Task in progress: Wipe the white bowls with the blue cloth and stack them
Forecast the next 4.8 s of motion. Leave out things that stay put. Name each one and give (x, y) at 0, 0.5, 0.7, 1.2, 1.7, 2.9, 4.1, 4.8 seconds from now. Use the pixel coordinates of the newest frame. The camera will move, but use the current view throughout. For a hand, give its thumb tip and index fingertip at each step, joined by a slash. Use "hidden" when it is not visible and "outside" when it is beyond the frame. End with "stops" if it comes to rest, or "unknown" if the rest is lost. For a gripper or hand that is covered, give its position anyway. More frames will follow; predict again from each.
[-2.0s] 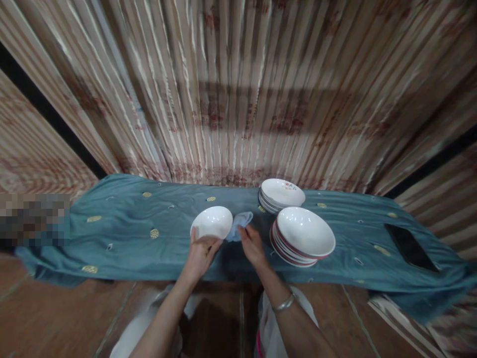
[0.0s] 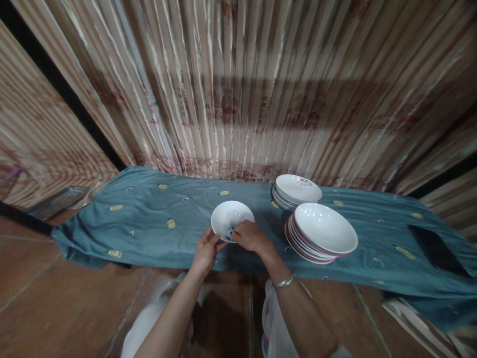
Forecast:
white bowl with blue flower pattern: (232, 220) (230, 220) (233, 219) (232, 218) (232, 221) (326, 210) (322, 219) (322, 219)
light blue wiping cloth: (232, 233) (235, 210) (228, 211) (220, 229) (249, 260) (346, 274) (345, 271) (345, 280)
left hand: (222, 232)/(221, 225) (223, 232)/(221, 221) (223, 232)/(222, 222) (221, 235)/(221, 228) (222, 232)/(219, 226) (303, 223)/(299, 204) (302, 223)/(298, 208) (301, 222)/(289, 209)
right hand: (232, 234)/(234, 244) (234, 222)/(230, 214) (226, 224)/(220, 212) (225, 237)/(216, 236) (249, 246)/(243, 252) (364, 251)/(349, 221) (360, 252)/(341, 232) (365, 261)/(352, 237)

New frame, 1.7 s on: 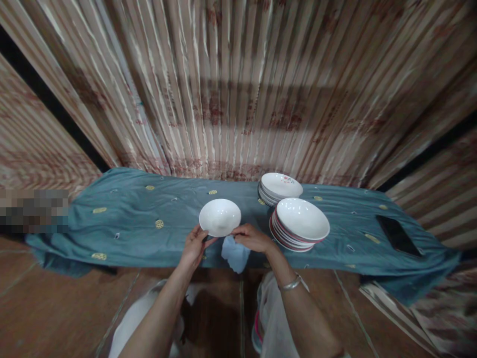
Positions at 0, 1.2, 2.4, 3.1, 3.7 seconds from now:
white bowl with blue flower pattern: (220, 218) (302, 203) (301, 212) stops
light blue wiping cloth: (236, 254) (318, 258) (320, 256) (320, 265) (254, 265)
left hand: (210, 229)/(207, 224) (282, 215)/(279, 199) (283, 216)/(281, 204) (283, 215)/(272, 205) unknown
right hand: (236, 241)/(230, 247) (331, 235)/(321, 212) (330, 238)/(316, 223) (334, 246)/(326, 226) (261, 246)/(257, 232)

